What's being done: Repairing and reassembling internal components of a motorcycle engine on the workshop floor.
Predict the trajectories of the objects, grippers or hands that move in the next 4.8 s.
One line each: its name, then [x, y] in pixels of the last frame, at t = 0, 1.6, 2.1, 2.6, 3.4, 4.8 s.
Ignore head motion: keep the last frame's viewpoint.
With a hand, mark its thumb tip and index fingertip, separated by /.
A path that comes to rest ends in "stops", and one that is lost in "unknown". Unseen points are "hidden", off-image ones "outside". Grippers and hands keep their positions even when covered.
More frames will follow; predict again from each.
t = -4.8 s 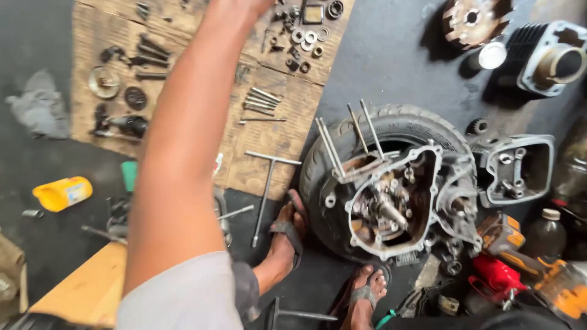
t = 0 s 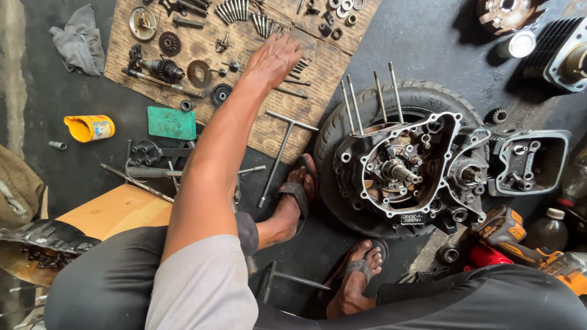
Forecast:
bunch of long steel bolts: [297, 67] hidden hidden [316, 24] [353, 249] [334, 240]
left hand: [284, 57]/[295, 53] [288, 67]/[290, 62] [275, 56]/[281, 54] [327, 14]/[331, 12] [354, 235]/[363, 236] [341, 235]/[345, 224]

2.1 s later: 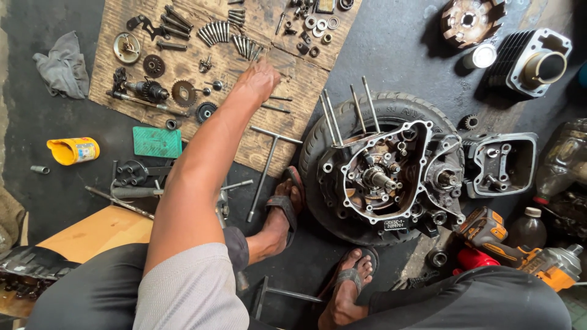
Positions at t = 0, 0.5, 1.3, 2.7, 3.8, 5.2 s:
bunch of long steel bolts: hidden [290, 52] [338, 263] [319, 256] [403, 306] [383, 251]
left hand: [258, 78]/[264, 76] [299, 43]/[303, 41] [338, 250]/[347, 250] [325, 251]/[328, 240] [416, 311]/[421, 289] [394, 251]/[392, 238]

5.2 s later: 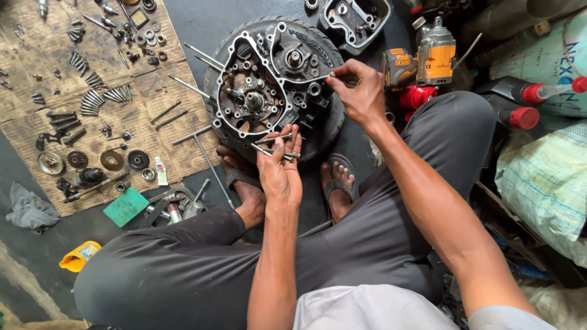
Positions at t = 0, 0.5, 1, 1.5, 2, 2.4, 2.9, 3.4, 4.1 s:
bunch of long steel bolts: [276, 148] [277, 148] [283, 146] [280, 144] [275, 141] [270, 142] [178, 187] [171, 197] [234, 156]
long steel bolt: hidden hidden hidden hidden hidden hidden [302, 97] [266, 101] [323, 106]
left hand: [280, 141]/[274, 135] [281, 142]/[277, 137] [265, 136]/[284, 131] [259, 138]/[283, 124] [293, 143]/[286, 117] [284, 136]/[283, 119] [176, 176]/[176, 167] [170, 186]/[168, 180] [242, 149]/[239, 138]
right hand: [330, 77]/[334, 73] [338, 85]/[338, 74] [325, 126]/[326, 121] [308, 138]/[308, 131] [307, 137]/[305, 128] [297, 132]/[296, 123] [299, 104]/[306, 94] [272, 88]/[284, 82] [332, 96]/[337, 95]

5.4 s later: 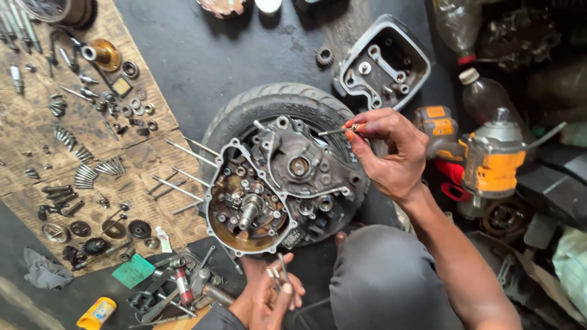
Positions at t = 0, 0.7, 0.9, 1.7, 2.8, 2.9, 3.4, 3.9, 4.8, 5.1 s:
bunch of long steel bolts: [278, 273] [283, 282] [269, 285] [238, 324] outside outside outside outside outside outside
long steel bolt: [338, 131] [240, 141] [229, 150] hidden hidden hidden hidden hidden hidden hidden
long steel bolt: hidden hidden hidden hidden hidden hidden [233, 328] outside [239, 192] [240, 150]
left hand: [286, 286]/[283, 257] [286, 291]/[289, 262] [272, 295]/[263, 259] [231, 326]/[254, 312] outside/[211, 329] outside/[209, 329] outside/[208, 329] outside outside outside/[224, 307]
right hand: [349, 134]/[364, 130] [252, 149]/[251, 145] [252, 166]/[239, 158] [259, 145]/[253, 141] [233, 284]/[230, 270] outside/[221, 329] outside/[231, 318] outside/[229, 323] [230, 287]/[220, 276] [236, 131]/[233, 123]

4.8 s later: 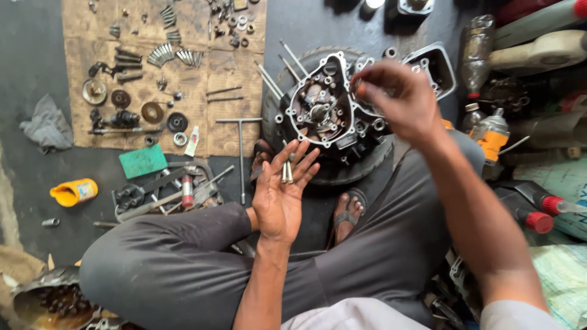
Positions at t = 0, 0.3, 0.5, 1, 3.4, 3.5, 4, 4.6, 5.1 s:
bunch of long steel bolts: [287, 170] [291, 167] [295, 163] [297, 156] [352, 143] [337, 144] [313, 167] [300, 158] [294, 158]
long steel bolt: [353, 63] [364, 40] [355, 53] hidden hidden hidden hidden hidden hidden
long steel bolt: hidden hidden hidden hidden hidden hidden [330, 163] [344, 91] hidden
left hand: [265, 163]/[296, 142] [277, 160]/[299, 143] [282, 155]/[303, 140] [284, 148]/[304, 134] [350, 154]/[343, 130] [335, 154]/[337, 145] [310, 173]/[318, 166] [307, 165]/[310, 159] [302, 166]/[304, 161]
right hand: [359, 87]/[354, 78] [375, 21]/[372, 18] [362, 37]/[361, 32] [366, 49]/[366, 43] unknown

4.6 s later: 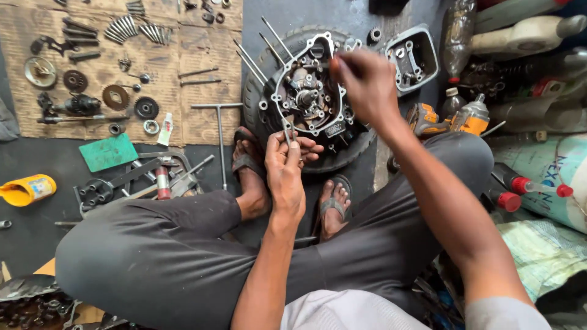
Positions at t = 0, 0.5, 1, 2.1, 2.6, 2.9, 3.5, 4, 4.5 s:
bunch of long steel bolts: [289, 133] [281, 134] [280, 134] [287, 140] [269, 141] [270, 137] [269, 139] [313, 134] [324, 126]
left hand: [296, 140]/[299, 134] [291, 142]/[292, 137] [288, 142]/[289, 137] [296, 145]/[297, 136] [279, 148]/[281, 139] [277, 144]/[280, 132] [279, 149]/[276, 133] [311, 142]/[308, 136] [324, 133]/[320, 125]
right hand: [335, 64]/[331, 66] [330, 37]/[326, 37] [324, 43]/[321, 43] [315, 146]/[313, 131] [292, 79]/[292, 73] [286, 91]/[284, 84] [316, 89]/[286, 90] [370, 72]/[368, 65] [350, 113]/[338, 95]

